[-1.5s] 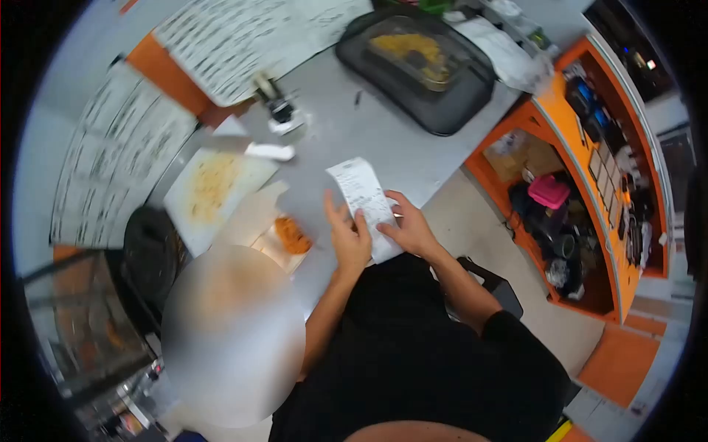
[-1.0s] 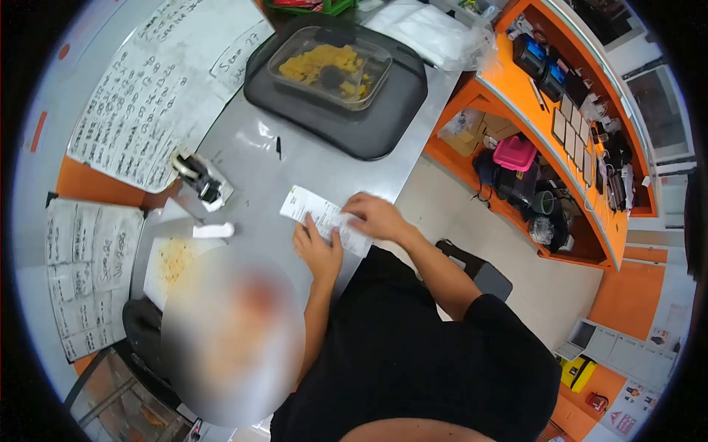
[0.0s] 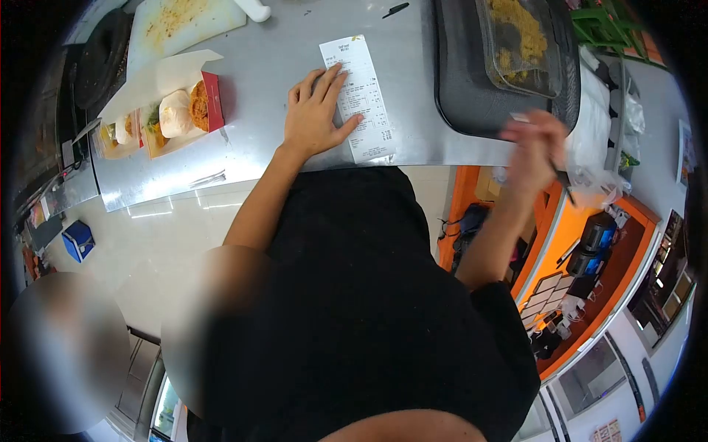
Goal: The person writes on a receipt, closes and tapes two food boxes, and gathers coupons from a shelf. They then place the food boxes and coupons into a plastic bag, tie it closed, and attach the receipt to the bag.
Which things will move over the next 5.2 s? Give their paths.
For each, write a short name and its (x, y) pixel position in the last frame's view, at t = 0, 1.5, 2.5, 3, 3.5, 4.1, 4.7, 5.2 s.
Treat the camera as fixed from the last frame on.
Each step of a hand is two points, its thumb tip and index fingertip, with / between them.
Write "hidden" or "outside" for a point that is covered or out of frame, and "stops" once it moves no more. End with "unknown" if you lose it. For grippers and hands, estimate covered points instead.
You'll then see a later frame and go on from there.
black pen: (556, 172) (386, 117) (399, 120) (402, 122) stops
right hand: (529, 124)/(531, 123) (357, 101)/(363, 99) (369, 106)/(375, 102) (372, 108)/(379, 106) stops

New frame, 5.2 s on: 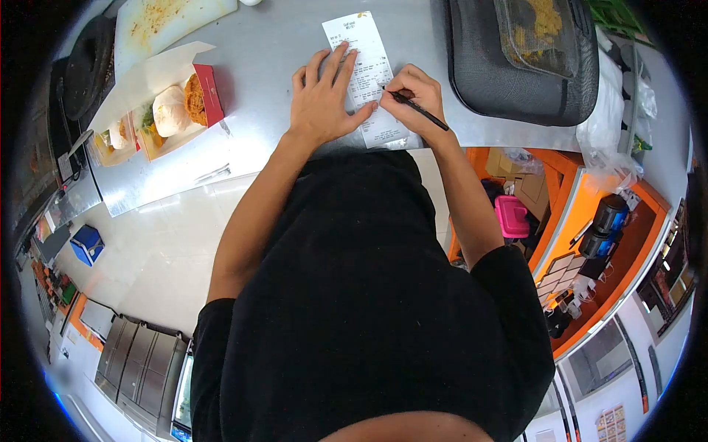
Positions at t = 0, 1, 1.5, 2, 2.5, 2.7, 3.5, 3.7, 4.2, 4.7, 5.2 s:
black pen: (417, 108) (422, 122) (421, 124) (424, 126) (422, 128) (426, 127) (423, 128) (426, 129) (426, 128) (421, 132) (426, 127)
right hand: (383, 95)/(391, 92) (389, 110)/(396, 107) (390, 108)/(397, 107) (392, 114)/(398, 112) (392, 112)/(399, 111) (395, 113)/(402, 113) (393, 115)/(398, 113) (394, 118)/(400, 116) (397, 114)/(402, 113) (387, 125)/(392, 123) (394, 121)/(402, 119)

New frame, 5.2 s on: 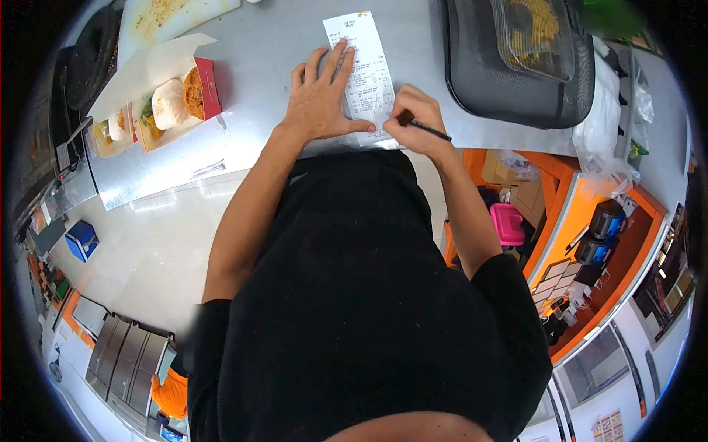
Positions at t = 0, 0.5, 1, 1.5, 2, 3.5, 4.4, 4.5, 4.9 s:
white paper receipt: (364, 80) (364, 80) (368, 80) (414, 78) (409, 73) stops
black pen: (421, 127) (414, 89) (435, 74) (426, 58) stops
cream and red food box: (175, 103) (175, 103) (175, 103) (175, 103) (175, 103) (231, 78) (233, 89) stops
right hand: (389, 119)/(397, 117) (377, 81)/(383, 78) (398, 68)/(405, 69) (437, 68)/(443, 67) (290, 44)/(310, 20) (274, 82)/(279, 69) (237, 123)/(260, 55) (235, 100)/(269, 52) (238, 102)/(248, 49)

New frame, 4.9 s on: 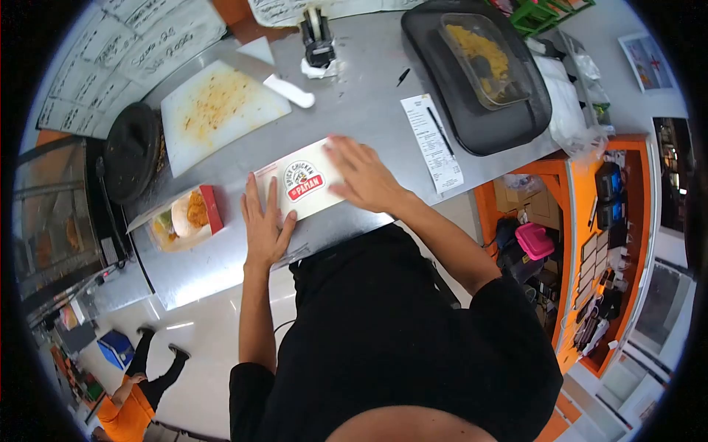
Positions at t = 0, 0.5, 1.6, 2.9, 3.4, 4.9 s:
cream and red food box: (301, 182) (303, 179) (302, 174) (307, 171) (306, 170) (314, 160)
left hand: (295, 213)/(272, 178) (303, 219)/(298, 176) (303, 213)/(309, 192) (304, 206)/(307, 186) (309, 202)/(304, 186) (286, 207)/(271, 189)
right hand: (331, 186)/(330, 144) (327, 209)/(305, 165) (330, 195)/(313, 178) (334, 65)/(338, 68) (324, 205)/(321, 192) (315, 196)/(327, 194)

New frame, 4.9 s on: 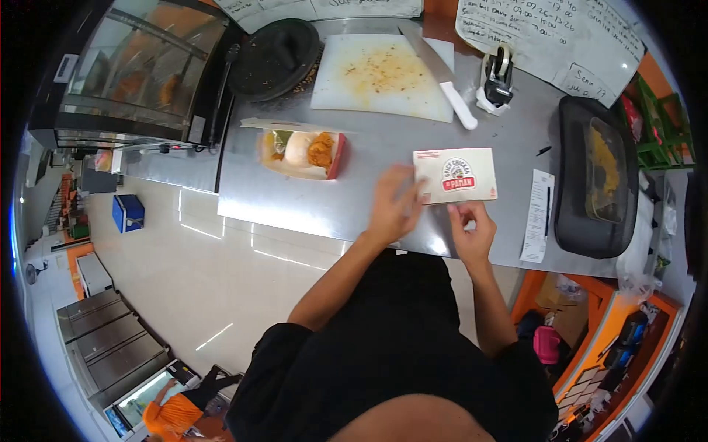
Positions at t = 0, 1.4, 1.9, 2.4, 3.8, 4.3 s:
cream and red food box: (301, 151) (290, 160) stops
left hand: (421, 201)/(423, 180) (254, 154)/(261, 142) (253, 147)/(261, 153) (265, 162)/(270, 152) (275, 190)/(286, 151) (270, 182)/(282, 163)
right hand: (453, 208)/(462, 212) (323, 176)/(327, 163) (317, 174)/(321, 166) (316, 183)/(324, 167) (297, 194)/(298, 157) (300, 189)/(289, 167)

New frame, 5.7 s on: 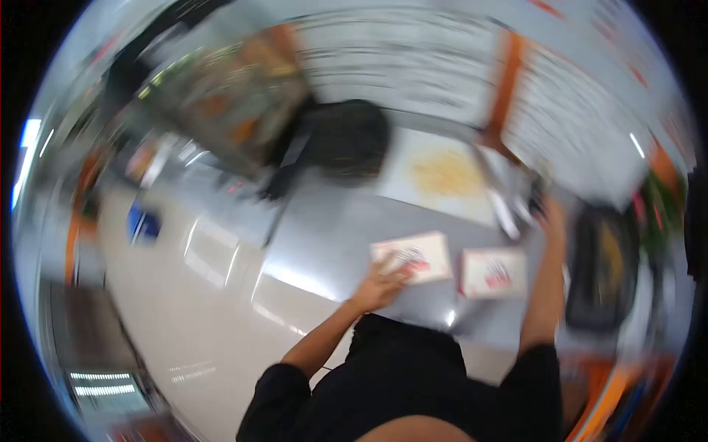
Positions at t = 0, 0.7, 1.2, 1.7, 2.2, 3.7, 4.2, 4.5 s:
right hand: (541, 196)/(536, 191) (551, 196)/(547, 191) (546, 175)/(546, 180) (541, 166)/(544, 161) (548, 178)/(548, 176) (536, 239)/(538, 231) (540, 212)/(537, 218) (536, 215)/(538, 216)

